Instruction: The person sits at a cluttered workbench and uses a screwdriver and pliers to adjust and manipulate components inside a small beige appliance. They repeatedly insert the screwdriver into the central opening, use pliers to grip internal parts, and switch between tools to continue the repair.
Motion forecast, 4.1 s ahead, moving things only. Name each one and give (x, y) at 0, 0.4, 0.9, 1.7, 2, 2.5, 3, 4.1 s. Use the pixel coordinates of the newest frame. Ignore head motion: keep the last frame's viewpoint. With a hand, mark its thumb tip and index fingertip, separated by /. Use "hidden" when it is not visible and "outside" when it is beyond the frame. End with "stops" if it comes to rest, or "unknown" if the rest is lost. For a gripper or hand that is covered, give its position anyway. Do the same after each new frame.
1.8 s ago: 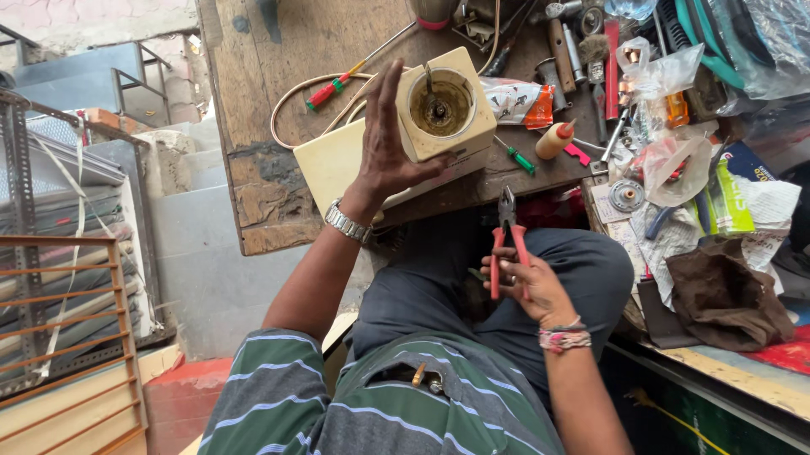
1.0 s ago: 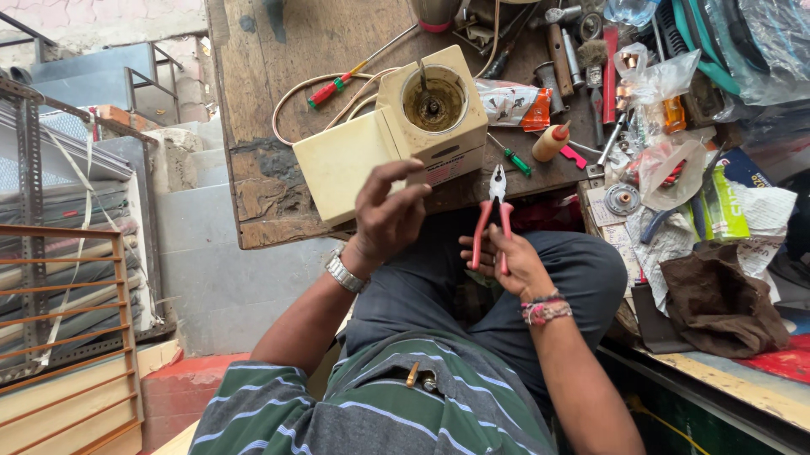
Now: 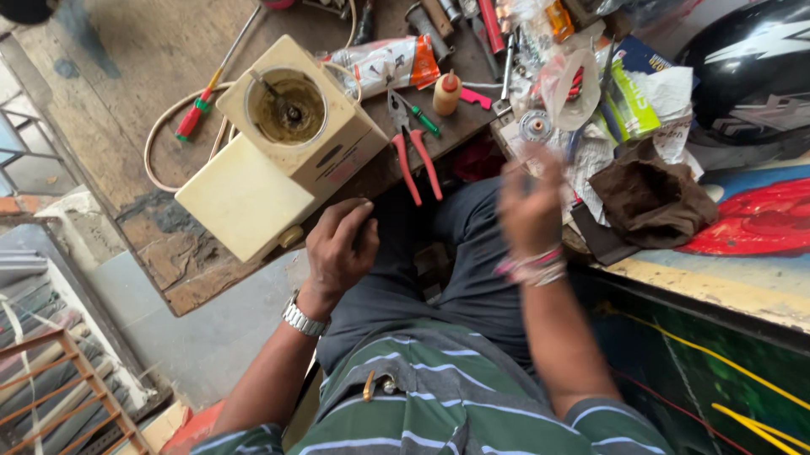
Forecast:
red-handled combination pliers: (410, 143) (410, 143) (409, 167) (188, 175) (181, 165) (128, 156) (116, 156) (211, 158)
blue-handled needle-nose pliers: (595, 126) (574, 128) (664, 126) (364, 86) (337, 74) (309, 59) (301, 47) (315, 63)
left hand: (377, 221)/(371, 204) (418, 187)/(422, 191) (425, 203)/(427, 180) (215, 214)/(170, 176) (203, 208)/(166, 168) (168, 203)/(143, 164) (159, 206)/(131, 167) (172, 189)/(160, 190)
right hand: (516, 163)/(528, 148) (584, 120)/(603, 104) (653, 132)/(634, 135) (403, 104)/(404, 84) (400, 117)/(372, 52) (344, 25)/(332, 22) outside (341, 25)/(356, 24)

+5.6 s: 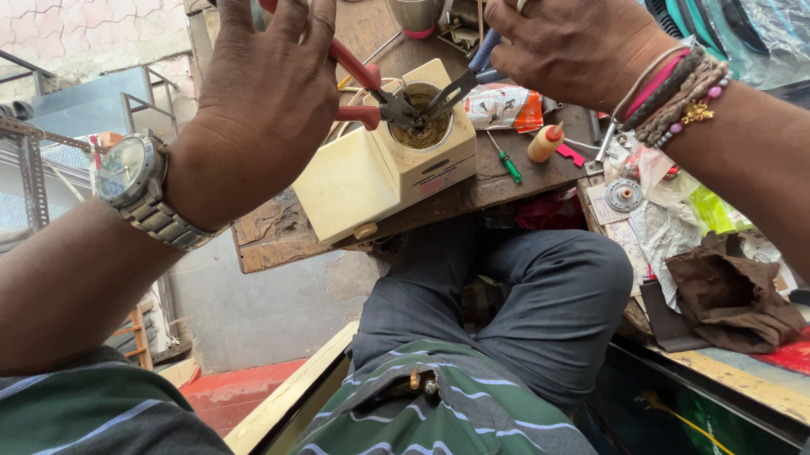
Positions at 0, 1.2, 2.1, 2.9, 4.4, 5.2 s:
red-handled combination pliers: (361, 91) (377, 87) (366, 59) (393, 81) (390, 72) (376, 46)
blue-handled needle-nose pliers: (473, 76) (475, 87) stops
left hand: (329, 97)/(298, 62) (338, 112)/(303, 66) (380, 40)/outside (374, 27)/(388, 3) (379, 39)/(391, 16) (394, 78)/(411, 2)
right hand: (521, 50)/(526, 44) (518, 65)/(536, 66) (510, 72)/(529, 71) (514, 79)/(537, 78) (509, 53)/(522, 49) (503, 55)/(518, 50)

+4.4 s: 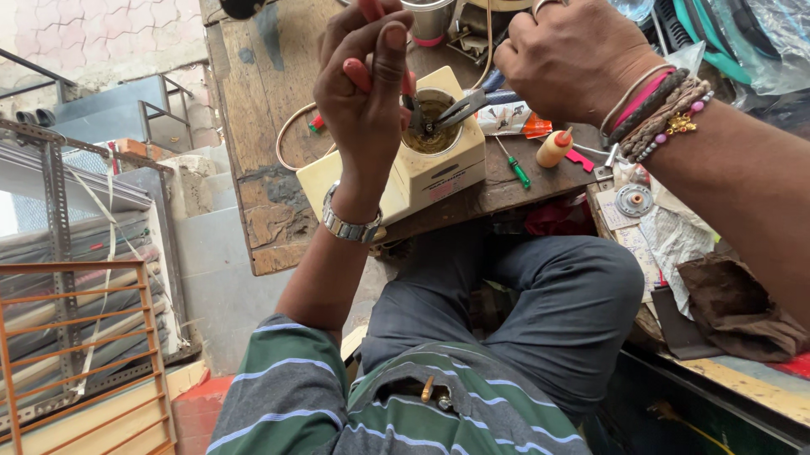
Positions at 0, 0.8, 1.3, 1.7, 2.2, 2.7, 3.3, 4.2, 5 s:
red-handled combination pliers: (402, 76) (390, 51) (399, 63) (400, 47) (435, 86) (436, 60) (436, 82) (388, 90) (385, 102)
left hand: (393, 44)/(404, 22) (407, 82)/(424, 9) (447, 38)/(391, 25) (441, 39)/(406, 10) (440, 114)/(475, 43) (466, 81)/(466, 2) (446, 115)/(489, 46) (322, 30)/(351, 23) (372, 70)/(329, 40)
right hand: (519, 58)/(532, 54) (513, 60)/(528, 55) (511, 58)/(525, 52) (515, 63)/(530, 56) (513, 70)/(528, 67) (512, 59)/(523, 50) (519, 70)/(536, 67) (511, 78)/(521, 76) (510, 60)/(531, 59)

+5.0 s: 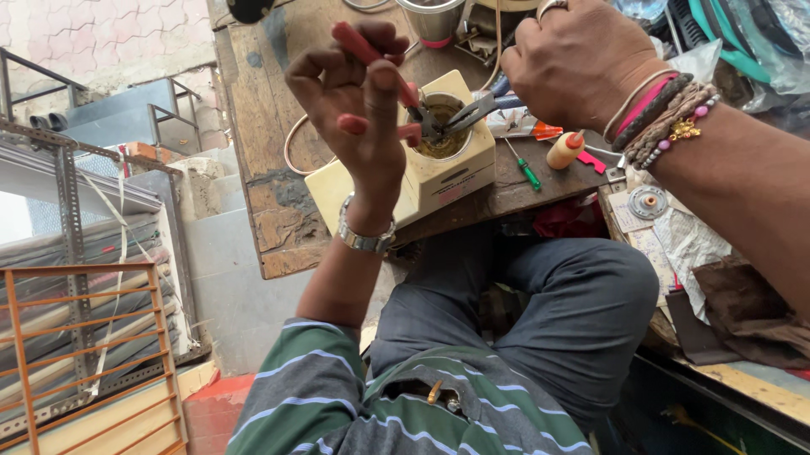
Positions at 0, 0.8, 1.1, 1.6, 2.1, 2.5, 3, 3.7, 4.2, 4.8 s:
red-handled combination pliers: (399, 101) (426, 39) (447, 48) (446, 76) (425, 46) (463, 79) (435, 73) (379, 75) (338, 148) (333, 144)
blue-handled needle-nose pliers: (494, 100) (498, 95) (499, 95) (504, 94) (502, 92) (511, 88) (551, 64) (650, 225) (628, 222) (623, 235)
left hand: (387, 68)/(343, 38) (479, 37)/(447, 16) (475, 95)/(489, 23) (452, 51)/outside (464, 36)/outside (457, 102)/(522, 65) (437, 49)/outside (247, 30)/outside (442, 131)/(437, 114) (441, 130)/(448, 124)
right hand: (524, 58)/(545, 57) (525, 66)/(545, 67) (526, 60)/(548, 61) (531, 62)/(545, 61) (526, 62)/(543, 58) (539, 60)/(561, 59) (599, 15)/outside (633, 249)/(628, 248) (608, 241)/(609, 240) (598, 251)/(607, 247)

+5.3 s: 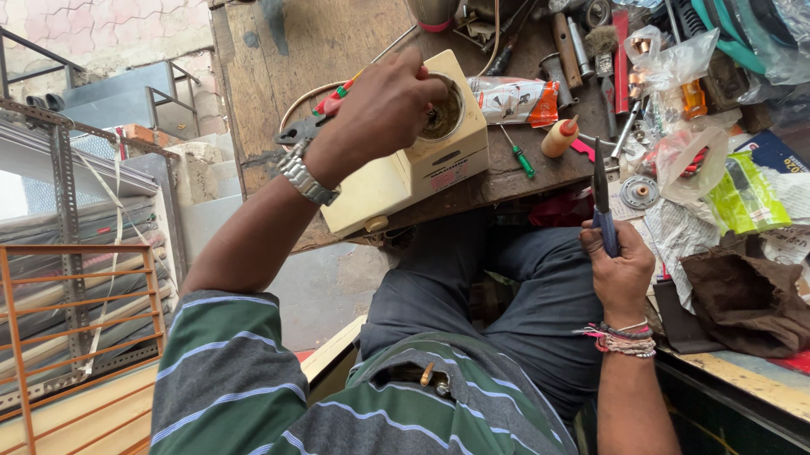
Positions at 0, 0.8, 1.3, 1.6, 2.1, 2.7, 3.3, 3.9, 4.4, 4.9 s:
red-handled combination pliers: (314, 124) (548, 277) (505, 229) (550, 256) (550, 272) (553, 253) (555, 288) (768, 303) (803, 395) (797, 342)
blue-handled needle-nose pliers: (602, 210) (716, 200) (701, 226) stops
long screwdriver with red and green handle: (354, 78) (354, 78) (354, 78) (354, 78) (358, 80) (393, 104) (523, 193) (540, 183) (552, 178) (339, 91)
left hand: (426, 105)/(439, 97) (597, 272)/(625, 240) (555, 314)/(575, 295) (538, 367)/(586, 371) (336, 117)/(322, 94) (345, 10)/outside (638, 252)/(674, 194) (621, 239)/(659, 183) (634, 188)/(656, 135) (421, 104)/(408, 102)
right hand: (581, 228)/(590, 223) (679, 216)/(663, 220) (622, 250)/(643, 238) (529, 281)/(534, 256) (539, 296)/(541, 251) (536, 277)/(545, 238) (542, 301)/(551, 263) (715, 332)/(748, 295) outside (741, 355)/(795, 321)

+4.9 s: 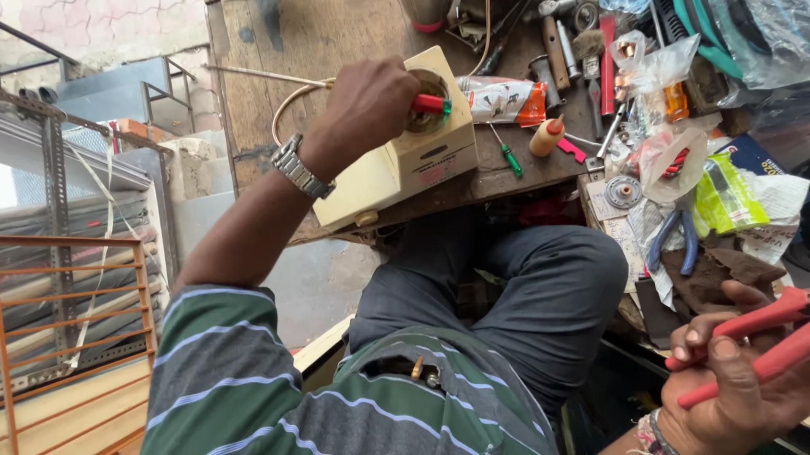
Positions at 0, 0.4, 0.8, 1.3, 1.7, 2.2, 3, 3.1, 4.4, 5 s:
red-handled combination pliers: (772, 331) (754, 320) (734, 307) (769, 326) (775, 340) (779, 356) (788, 263) (791, 289) (647, 176) (797, 318)
long screwdriver with red and green handle: (332, 86) (346, 88) (430, 109) (563, 110) (554, 113) (559, 106) (577, 116) (577, 120) (536, 117) (560, 121)
left hand: (412, 104)/(400, 103) (407, 114)/(416, 110) (493, 122)/(487, 108) (646, 135)/(647, 85) (626, 139)/(632, 90) (627, 132)/(634, 84) (653, 152)/(666, 99) (646, 156)/(665, 103) (610, 138)/(619, 98) (639, 157)/(654, 104)
right hand: (720, 344)/(771, 312) (699, 328)/(762, 302) (682, 321)/(734, 293) (708, 336)/(770, 306) (738, 344)/(769, 308) (759, 336)/(787, 303) (730, 262)/outside (742, 272)/(772, 261) (628, 235)/(651, 208) (767, 293)/(786, 292)

